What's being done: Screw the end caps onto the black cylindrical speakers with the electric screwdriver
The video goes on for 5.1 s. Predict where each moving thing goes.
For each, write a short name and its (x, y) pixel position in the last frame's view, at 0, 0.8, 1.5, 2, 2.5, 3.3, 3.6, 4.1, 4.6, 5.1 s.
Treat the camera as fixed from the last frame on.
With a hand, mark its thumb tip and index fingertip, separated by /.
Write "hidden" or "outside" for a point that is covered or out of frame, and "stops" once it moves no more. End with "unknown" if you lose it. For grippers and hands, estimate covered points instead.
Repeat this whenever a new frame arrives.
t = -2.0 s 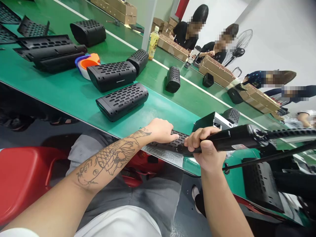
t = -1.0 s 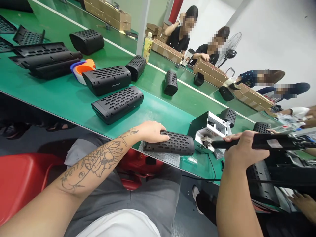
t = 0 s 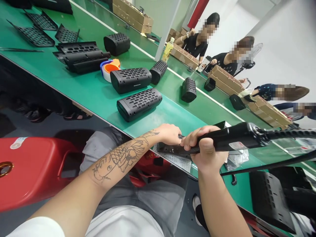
black electric screwdriver: (227, 139) (220, 144) (268, 153) hidden hidden (264, 160) (259, 161) (266, 161) (269, 157) (272, 162)
black perforated cylindrical speaker: (177, 147) (174, 147) (206, 112) (221, 112) stops
black perforated cylindrical speaker: (189, 90) (189, 90) (189, 90) (205, 87) (196, 104) (189, 143) (188, 142) (189, 144) (195, 146) (195, 146)
left hand: (183, 147)/(177, 144) (181, 145)/(177, 143) (194, 124)/(189, 108) (206, 103)/(197, 92) (178, 115)/(175, 98) (156, 148)/(171, 132) (157, 149)/(169, 131) (158, 150)/(170, 131) (163, 153)/(173, 127) (164, 154)/(174, 130)
right hand: (203, 139)/(199, 136) (188, 146)/(191, 145) (253, 141)/(252, 148) unknown

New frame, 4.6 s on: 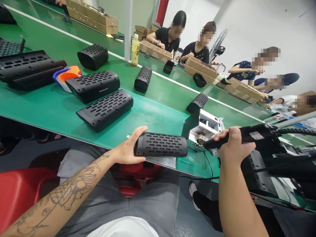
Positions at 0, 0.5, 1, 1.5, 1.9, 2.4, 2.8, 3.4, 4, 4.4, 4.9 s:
black electric screwdriver: (239, 137) (226, 147) (207, 142) (211, 143) (239, 135) (214, 154) (180, 140) (176, 138) (244, 130) (238, 138) (242, 154)
black perforated cylindrical speaker: (161, 145) (162, 145) (161, 145) (160, 144) (164, 145) (164, 145) (159, 145) (158, 145) (157, 149) (166, 150) (162, 143)
left hand: (143, 157)/(147, 128) (145, 157)/(148, 130) (146, 159)/(149, 132) (146, 158)/(149, 132) (148, 158)/(150, 133) (149, 159)/(151, 133) (150, 161)/(151, 134) (150, 161)/(151, 135) (154, 186)/(150, 168) (160, 162)/(172, 141) (162, 155)/(170, 132)
right hand: (231, 127)/(229, 133) (214, 147)/(202, 142) (182, 142)/(183, 143) (193, 140)/(192, 143) (229, 126)/(230, 132) (216, 150)/(203, 143) (156, 139)/(159, 139) (145, 148)/(153, 150) (226, 119)/(226, 124) (225, 129)/(226, 135) (222, 148)/(218, 147)

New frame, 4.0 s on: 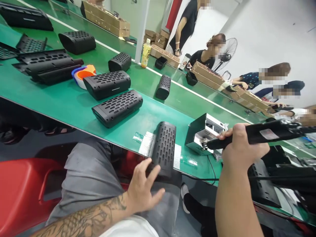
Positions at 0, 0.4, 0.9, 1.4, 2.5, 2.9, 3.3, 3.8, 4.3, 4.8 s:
black electric screwdriver: (252, 134) (244, 143) (250, 155) (233, 147) (247, 136) (258, 150) (224, 140) (213, 140) (242, 138) (249, 141)
black perforated cylindrical speaker: (164, 149) (173, 151) (170, 143) (170, 142) (171, 145) (170, 145) (168, 146) (166, 146) (168, 145) (169, 145)
left hand: (160, 184)/(158, 166) (165, 161)/(177, 142) (167, 155)/(176, 134) (169, 154)/(177, 134) (177, 158)/(175, 133) (173, 135)/(161, 138) (173, 136)/(162, 138) (174, 136)/(163, 137) (173, 136)/(161, 139) (171, 137)/(162, 139)
right hand: (235, 123)/(233, 129) (232, 133)/(232, 140) (232, 149)/(227, 148) (212, 144)/(212, 149) (236, 127)/(235, 133) (259, 142)/(244, 142) (211, 141)/(200, 138) (190, 146)/(190, 143) (227, 129)/(220, 130) (234, 131)/(233, 139)

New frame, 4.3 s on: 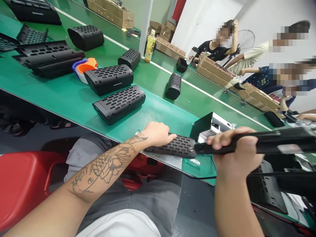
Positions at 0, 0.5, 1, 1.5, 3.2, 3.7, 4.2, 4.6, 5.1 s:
black electric screwdriver: (257, 143) (261, 145) (205, 138) (195, 140) (271, 149) (312, 191) (269, 168) (251, 167) (249, 165)
black perforated cylindrical speaker: (171, 145) (171, 144) (165, 147) (163, 147) (197, 99) stops
black perforated cylindrical speaker: (173, 86) (173, 86) (173, 86) (173, 86) (175, 81) (163, 118) (167, 146) stops
left hand: (176, 135)/(163, 137) (174, 136)/(164, 137) (169, 144)/(166, 142) (170, 144)/(166, 142) (182, 85)/(169, 77) (153, 126)/(154, 109) (146, 151)/(158, 138) (146, 152)/(159, 138) (147, 153)/(160, 138)
right hand: (239, 132)/(229, 132) (244, 133)/(242, 141) (191, 154)/(179, 133) (166, 153)/(170, 143) (288, 148)/(270, 144) outside/(309, 181) (235, 162)/(231, 156) (216, 162)/(219, 162) (221, 160)/(221, 160)

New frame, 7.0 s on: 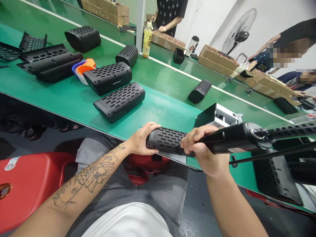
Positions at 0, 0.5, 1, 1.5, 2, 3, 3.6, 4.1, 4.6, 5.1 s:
black electric screwdriver: (227, 140) (261, 131) (243, 146) (198, 128) (188, 135) (300, 159) (259, 148) (255, 149) (260, 127) (279, 153)
black perforated cylindrical speaker: (169, 141) (174, 141) (171, 141) (165, 140) (162, 139) (172, 138) (174, 140) stops
left hand: (157, 152)/(161, 127) (159, 152)/(161, 127) (159, 153)/(161, 127) (160, 153)/(161, 128) (160, 152)/(161, 127) (174, 153)/(178, 128) (175, 153)/(178, 128) (175, 153)/(177, 128) (183, 148)/(178, 128) (176, 133)/(168, 132)
right hand: (194, 146)/(196, 141) (250, 117)/(243, 124) (225, 149)/(214, 137) (161, 135)/(168, 131) (150, 148)/(163, 140) (288, 151)/(273, 149) (229, 145)/(229, 146) (220, 150)/(223, 150) (247, 117)/(244, 124) (246, 147)/(238, 141)

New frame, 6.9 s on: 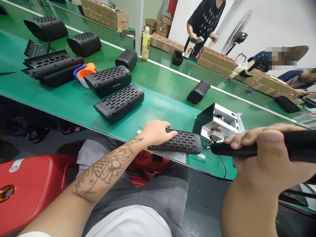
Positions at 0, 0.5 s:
black electric screwdriver: (274, 146) (197, 126)
right hand: (258, 128)/(251, 138) (165, 131)/(171, 127)

